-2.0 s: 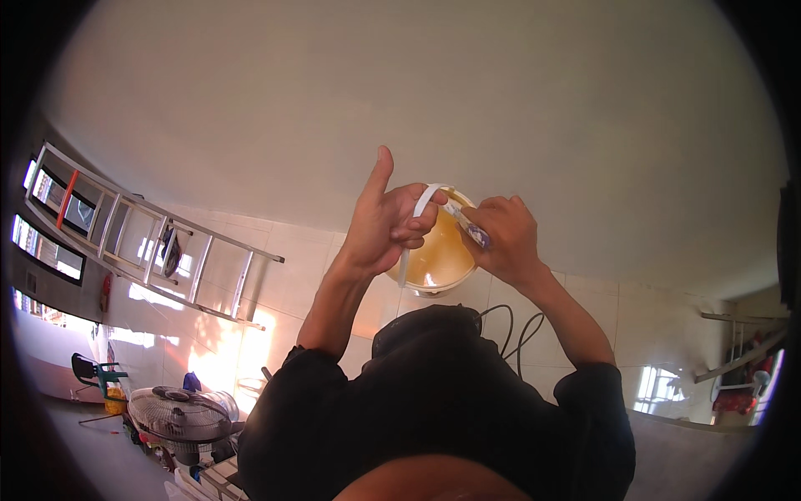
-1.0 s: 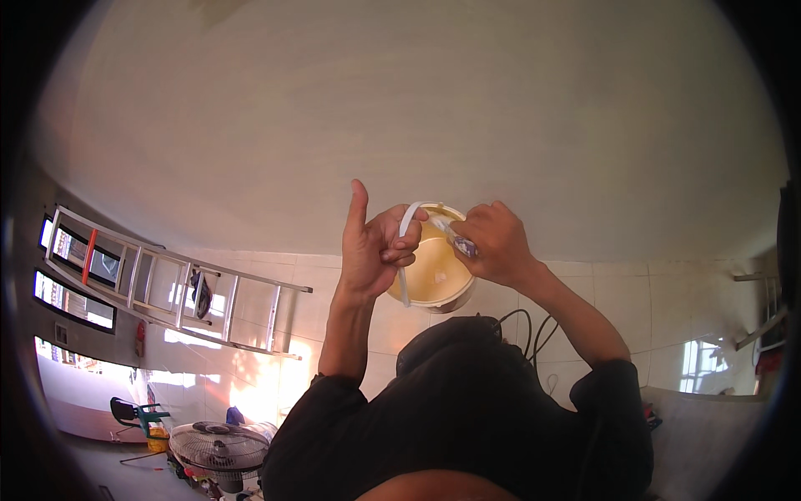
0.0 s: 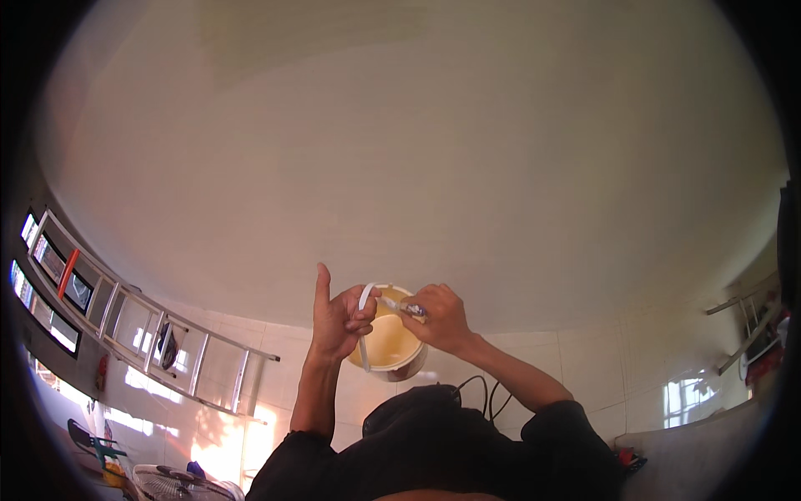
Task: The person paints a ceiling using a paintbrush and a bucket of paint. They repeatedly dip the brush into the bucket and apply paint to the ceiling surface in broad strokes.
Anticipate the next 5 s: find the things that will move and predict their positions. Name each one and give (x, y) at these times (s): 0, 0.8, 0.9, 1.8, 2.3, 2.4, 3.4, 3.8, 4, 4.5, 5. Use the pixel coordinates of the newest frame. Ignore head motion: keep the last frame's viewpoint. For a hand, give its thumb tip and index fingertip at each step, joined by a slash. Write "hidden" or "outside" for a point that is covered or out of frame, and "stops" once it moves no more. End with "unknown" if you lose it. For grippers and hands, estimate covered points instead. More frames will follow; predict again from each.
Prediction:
wide paintbrush with green handle: (400, 307) (406, 303) (405, 306) (403, 314) (397, 311) (400, 302) (410, 298) (395, 322) (398, 307) (402, 323) (410, 300)

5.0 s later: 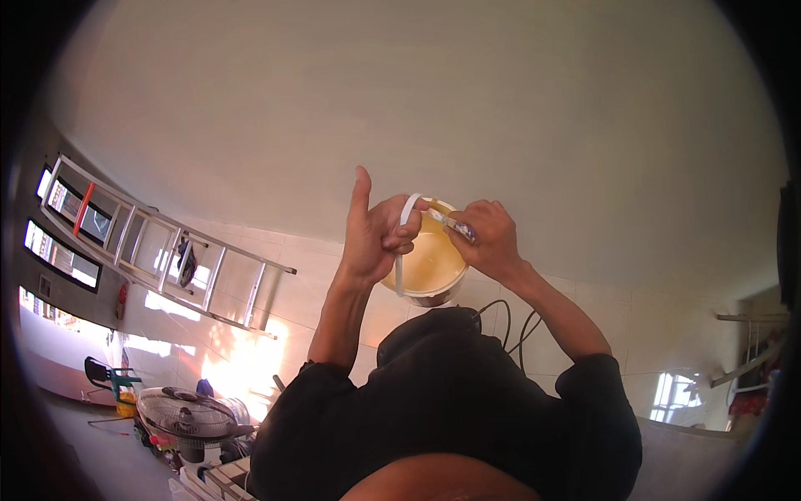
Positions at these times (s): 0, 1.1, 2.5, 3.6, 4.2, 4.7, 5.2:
wide paintbrush with green handle: (448, 222) (440, 234) (449, 215) (447, 220) (432, 243) (444, 229) (434, 230)
right hand: (450, 233)/(455, 223) (442, 240)/(445, 228) (447, 227)/(453, 214) (447, 232)/(451, 220) (430, 247)/(439, 240) (444, 234)/(452, 226) (434, 237)/(441, 225)

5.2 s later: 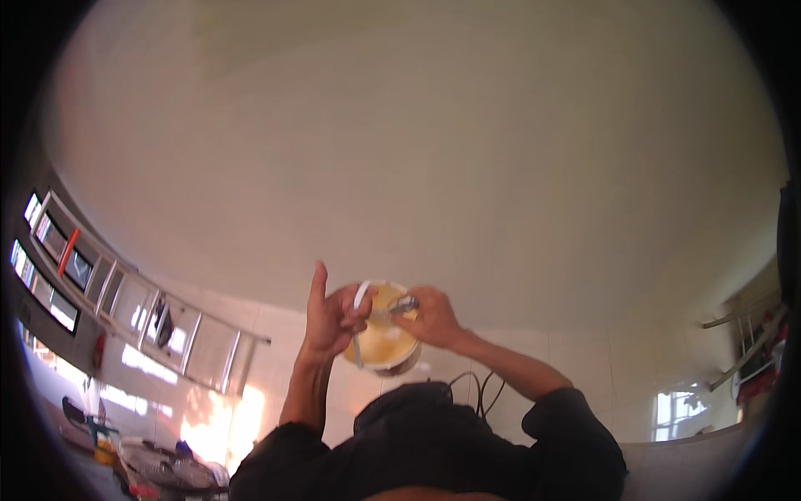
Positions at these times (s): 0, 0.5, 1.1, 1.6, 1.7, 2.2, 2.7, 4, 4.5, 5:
wide paintbrush with green handle: (393, 311) (408, 303) (392, 327) (401, 307) (400, 308) (392, 317) (401, 303) (390, 318) (406, 308) (388, 330)
left hand: (309, 265)/(378, 297) (300, 263)/(384, 292) (320, 258)/(385, 289) (324, 258)/(384, 297) (325, 257)/(384, 297) (328, 254)/(389, 292) (319, 260)/(385, 293) (317, 256)/(383, 288) (302, 266)/(381, 296) (314, 268)/(378, 297)
right hand: (393, 317)/(400, 305) (412, 309)/(410, 298) (393, 328)/(396, 320) (403, 315)/(404, 305) (402, 317)/(406, 309) (390, 322)/(397, 314) (405, 312)/(404, 301) (388, 324)/(392, 316) (405, 311)/(405, 300) (389, 333)/(392, 325)

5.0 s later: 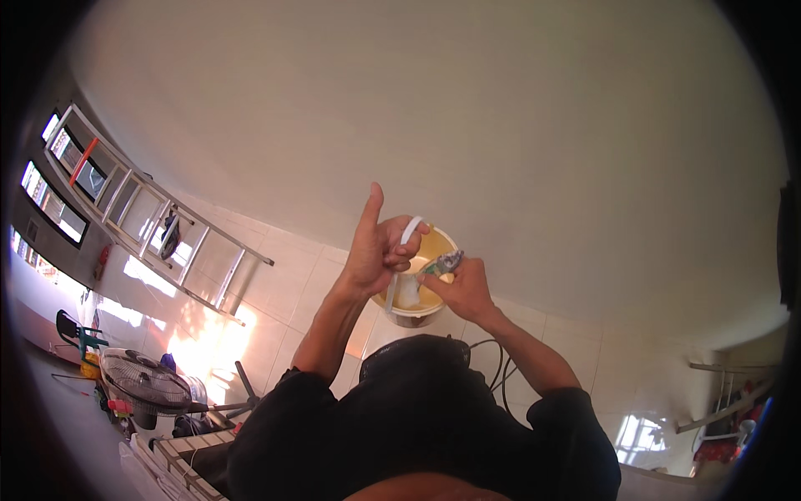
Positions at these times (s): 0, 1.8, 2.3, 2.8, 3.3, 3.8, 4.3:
paint bucket with white handle: (417, 276) (417, 283) (423, 280) (422, 271) (420, 264) (401, 269) (407, 270)
wide paintbrush with green handle: (424, 273) (433, 270) (438, 253) (426, 260) (446, 245) (630, 47) (674, 8)
left hand: (365, 186)/(428, 232) (368, 184)/(432, 232) (366, 185)/(429, 233) (370, 179)/(431, 225) (366, 182)/(423, 226) (332, 192)/(390, 227) (324, 186)/(385, 219)
right hand: (426, 276)/(430, 269) (433, 275)/(439, 265) (438, 258)/(444, 247) (425, 265)/(432, 254) (450, 252)/(456, 243) (644, 62)/(640, 60) (687, 14)/(685, 21)

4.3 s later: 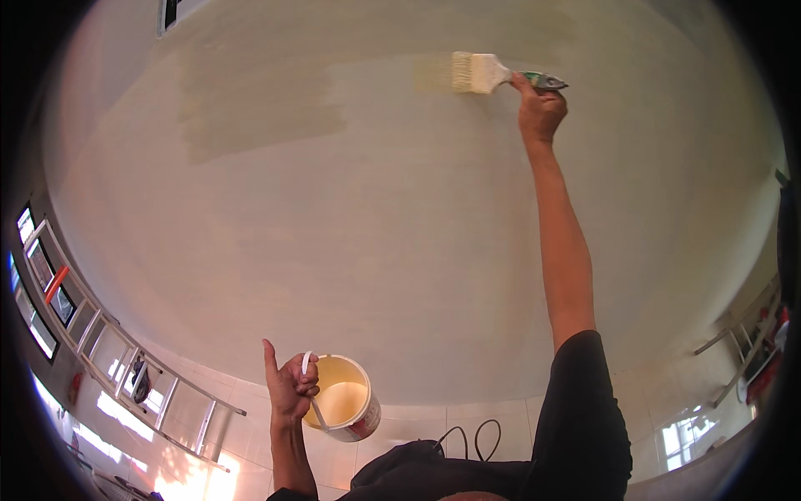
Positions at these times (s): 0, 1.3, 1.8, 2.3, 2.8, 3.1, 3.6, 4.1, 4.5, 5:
paint bucket with white handle: (340, 398) (336, 398) (336, 399) (338, 401) (335, 399) (324, 401) (336, 402) (348, 405) (364, 407) (368, 406)
wide paintbrush with green handle: (506, 76) (562, 82) (343, 79) (502, 85) (623, 173) (433, 326) (369, 374) (371, 375) (372, 376) (364, 374)
left hand: (260, 341)/(314, 361) (261, 350)/(317, 367) (268, 349)/(319, 370) (259, 351)/(312, 370) (269, 344)/(325, 365) (262, 341)/(322, 366) (289, 326)/(350, 362) (303, 328)/(363, 366) stops
right hand: (518, 74)/(520, 81) (557, 78)/(564, 88) (338, 86)/(344, 81) (506, 81)/(513, 88) (636, 178)/(634, 175) (450, 316)/(448, 309) (368, 384)/(378, 378) (373, 393)/(379, 387) (373, 390)/(382, 378) (368, 389)/(375, 375)

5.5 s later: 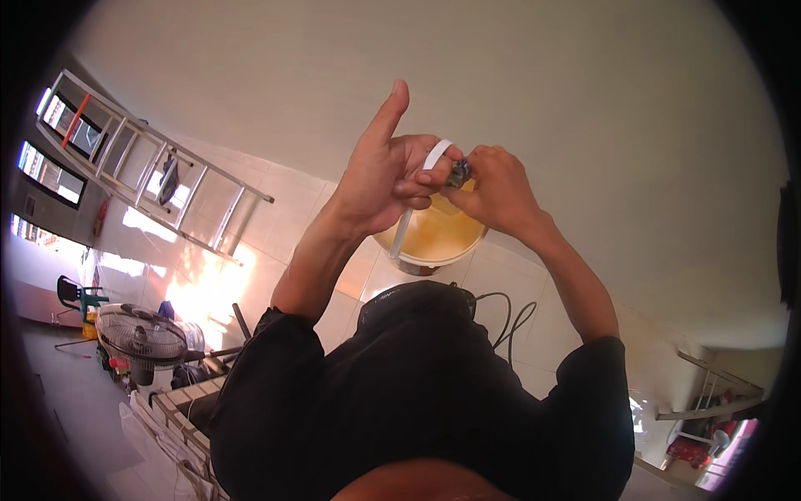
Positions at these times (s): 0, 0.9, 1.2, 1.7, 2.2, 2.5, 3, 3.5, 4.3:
paint bucket with white handle: (432, 219) (426, 223) (427, 205) (417, 205) (423, 211) (423, 215) (422, 211) (423, 203) (432, 206)
wide paintbrush with green handle: (457, 174) (465, 180) (460, 177) (439, 188) (455, 183) (432, 197) (453, 183) (438, 196) (649, 94)
left hand: (392, 87)/(466, 166) (388, 85)/(463, 163) (377, 84)/(451, 160) (372, 74)/(448, 141) (364, 88)/(441, 151) (374, 88)/(447, 150) (371, 95)/(446, 158) (368, 88)/(443, 154) (348, 100)/(424, 148)
right hand: (450, 196)/(462, 183) (457, 190)/(459, 179) (459, 182)/(463, 172) (440, 194)/(443, 190) (449, 188)/(456, 175) (431, 199)/(433, 191) (449, 186)/(456, 174) (440, 197)/(441, 196) (660, 106)/(656, 103)

